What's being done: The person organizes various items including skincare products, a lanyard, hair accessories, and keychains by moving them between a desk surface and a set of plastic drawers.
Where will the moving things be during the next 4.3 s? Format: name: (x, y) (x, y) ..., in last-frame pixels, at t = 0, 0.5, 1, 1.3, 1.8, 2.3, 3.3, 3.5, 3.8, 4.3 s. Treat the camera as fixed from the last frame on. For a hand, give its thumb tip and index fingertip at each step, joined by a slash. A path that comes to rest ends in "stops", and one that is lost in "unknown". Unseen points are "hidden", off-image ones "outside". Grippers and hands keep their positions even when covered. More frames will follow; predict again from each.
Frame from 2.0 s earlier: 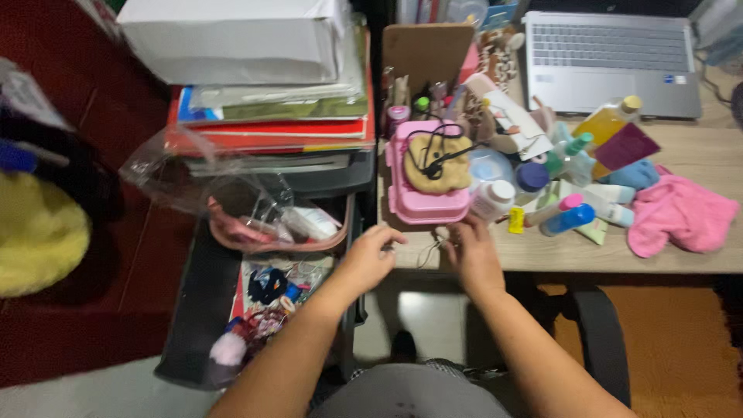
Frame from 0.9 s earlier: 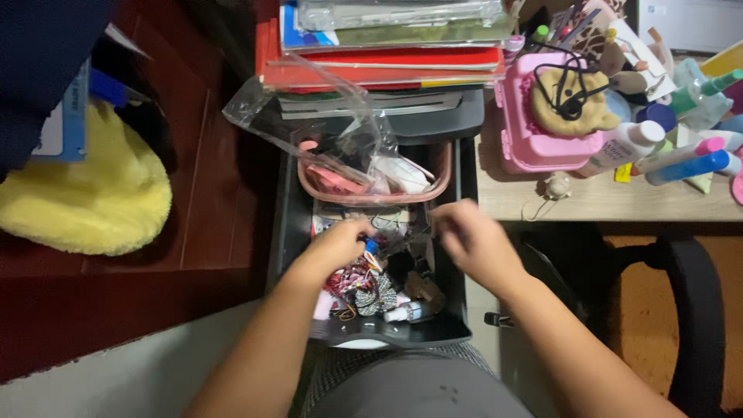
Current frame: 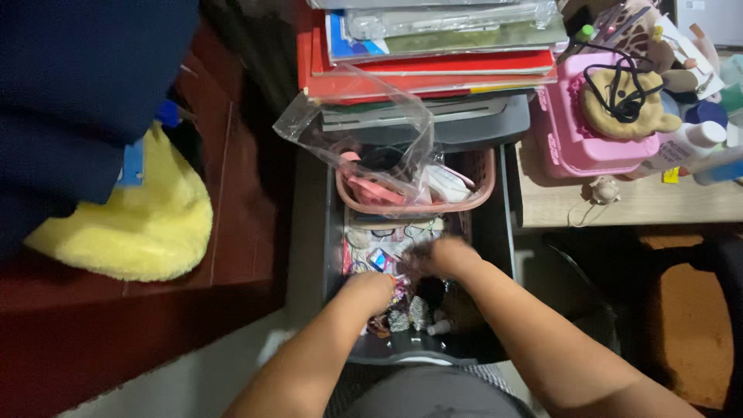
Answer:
clear plastic ruler: hidden hidden hidden hidden hidden hidden (410, 255) (418, 252) (416, 261) (369, 258)
left hand: (380, 298)/(383, 293) (371, 256)/(374, 253) (385, 280)/(388, 263) (383, 219)/(387, 212) (381, 196)/(391, 194) (384, 199)/(396, 190) (381, 212)/(391, 211) (383, 257)/(386, 226) (364, 290)/(373, 264) (285, 262)/(313, 236)
right hand: (420, 270)/(421, 254) (408, 283)/(409, 262) (413, 237)/(424, 231) (404, 240)/(422, 237) (403, 267)/(399, 254) (401, 255)/(396, 247) (457, 271)/(451, 260) (472, 262)/(461, 248) (476, 274)/(459, 245) (416, 247)/(430, 238)

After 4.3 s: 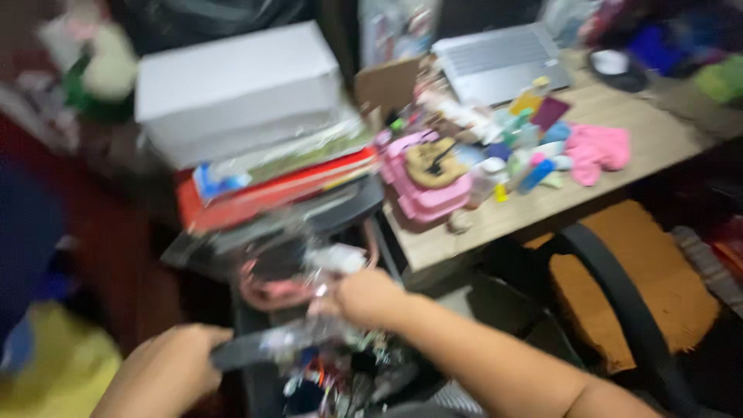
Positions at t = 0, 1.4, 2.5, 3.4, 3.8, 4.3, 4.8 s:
clear plastic ruler: (284, 340) (472, 250) (388, 251) (331, 294) (302, 315) (297, 335) (312, 306)
blue cleaning cloth: (557, 132) (536, 144) (379, 329) (311, 403) (309, 352) (379, 216) (314, 358)
left hand: (205, 377)/(230, 344) (410, 284)/(414, 277) (387, 349)/(364, 335) outside outside/(265, 396) outside outside/(291, 373)
right hand: (319, 312)/(333, 302) (542, 150)/(544, 142) (398, 303)/(370, 311) (317, 371)/(296, 381) (297, 337)/(289, 344) (393, 187)/(376, 183) (311, 353)/(297, 344)

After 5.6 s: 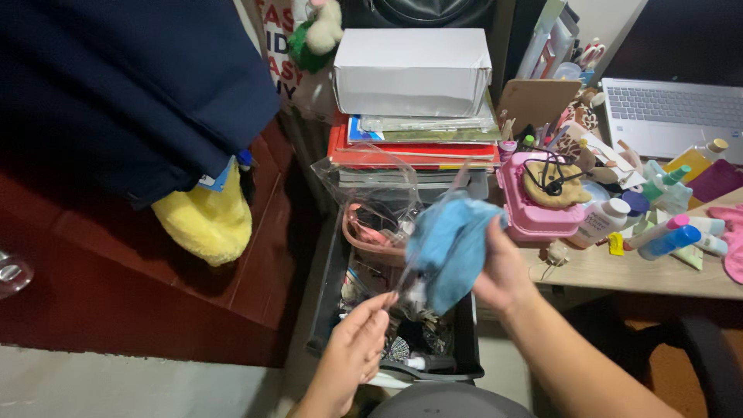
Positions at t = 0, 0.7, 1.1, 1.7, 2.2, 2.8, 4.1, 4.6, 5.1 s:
clear plastic ruler: (427, 242) (432, 237) (420, 283) (421, 229) (351, 190) (431, 223) (401, 283) (374, 171) (405, 137)
blue cleaning cloth: (453, 246) (417, 260) (463, 222) (413, 285) (408, 280) (413, 235) (400, 278) (437, 271) (449, 298)
left hand: (382, 317)/(391, 298) (386, 312)/(425, 315) (373, 327)/(413, 338) (389, 295)/(396, 313) (357, 175)/(366, 173) (444, 244)/(394, 201) (369, 183)/(379, 183) (369, 169)/(373, 175) (386, 138)/(386, 139)
right hand: (500, 214)/(460, 211) (439, 266)/(409, 252) (465, 199)/(459, 198) (411, 265)/(403, 264) (395, 299)/(390, 283) (415, 254)/(413, 234) (388, 279)/(381, 256) (428, 275)/(425, 262) (441, 303)/(437, 286)

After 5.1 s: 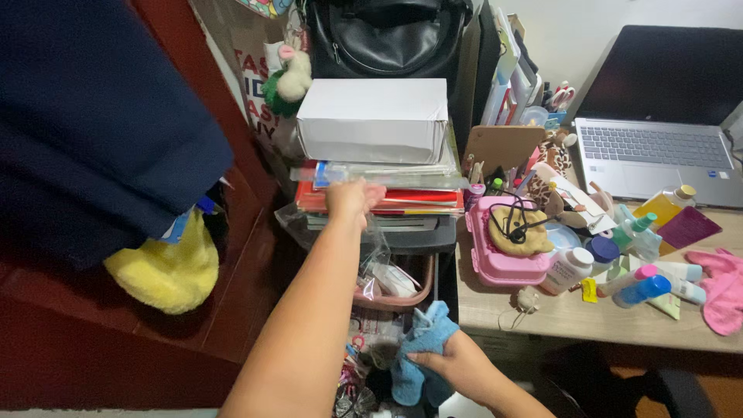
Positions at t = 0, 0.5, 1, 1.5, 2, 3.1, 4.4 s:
clear plastic ruler: (381, 179) (388, 168) (397, 172) (391, 181) stops
blue cleaning cloth: (420, 351) (445, 335) (452, 324) (463, 350) (465, 335) (390, 333) (483, 338)
thin blue pen: (334, 329) (334, 329) (334, 329) (334, 329) (347, 320) hidden (431, 160)
left hand: (363, 179)/(364, 180) (360, 176)/(361, 177) (366, 173)/(361, 186) (313, 270)/(312, 290) (358, 341)/(362, 334) (391, 375)/(385, 369) (442, 170)/(437, 155)
right hand: (411, 357)/(409, 337) (438, 334)/(434, 327) (448, 315)/(443, 309) (462, 325)/(458, 335) (495, 371)/(479, 346) (406, 330)/(399, 337) (485, 321)/(479, 316)

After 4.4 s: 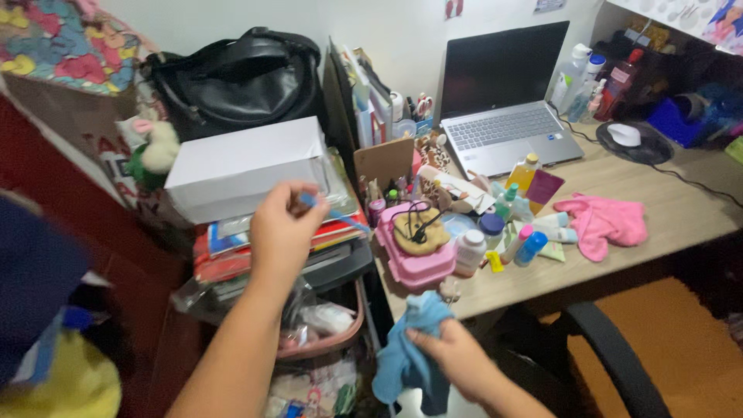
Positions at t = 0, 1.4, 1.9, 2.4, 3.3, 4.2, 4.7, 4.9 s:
blue cleaning cloth: (413, 351) hidden hidden (445, 305) (427, 333) (445, 342) (451, 333) (442, 334)
thin blue pen: (306, 200) (413, 82) hidden hidden hidden hidden hidden hidden
green keychain with metal clasp: hidden hidden hidden hidden hidden hidden (328, 373) (293, 311)
left hand: (322, 205)/(314, 192) (409, 93)/(407, 82) (396, 111)/(396, 111) (434, 110)/(446, 94) (332, 388)/(336, 382) (375, 389)/(368, 380) (332, 384)/(318, 366) (299, 328)/(289, 310)

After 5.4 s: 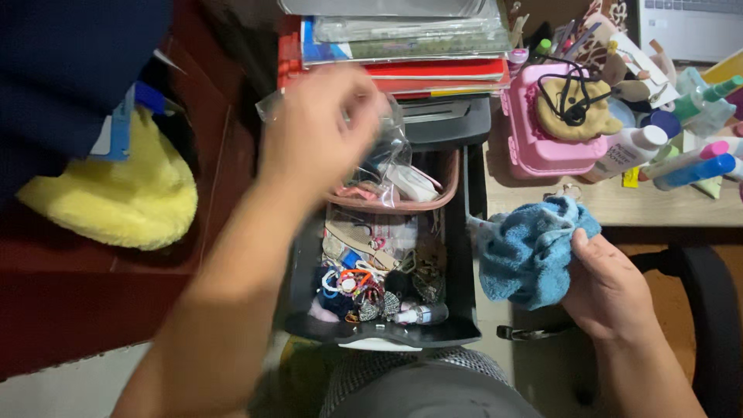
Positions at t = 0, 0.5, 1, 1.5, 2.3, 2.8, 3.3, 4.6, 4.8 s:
blue cleaning cloth: (534, 251) (532, 262) (549, 269) (664, 301) outside outside stops
green keychain with metal clasp: (352, 118) hidden hidden hidden (482, 206) (490, 196) hidden hidden hidden
tan bear pouch with black cord: (574, 109) (574, 109) (574, 109) (574, 109) (574, 109) (581, 121) (567, 105) outside outside
left hand: (376, 116)/(366, 113) (410, 273)/(405, 263) (417, 269)/(423, 261) (417, 233)/(424, 234) (482, 164)/(489, 160) (516, 135)/(506, 133) (533, 130)/(514, 129) (517, 136)/(481, 134) (532, 141)/(496, 149)
right hand: (581, 231)/(545, 217) (582, 243)/(544, 233) (599, 252)/(564, 249) (677, 303)/(699, 285) outside (622, 135)/(617, 110) (574, 112)/(577, 106) (663, 129)/(653, 113) (576, 121)/(575, 114)

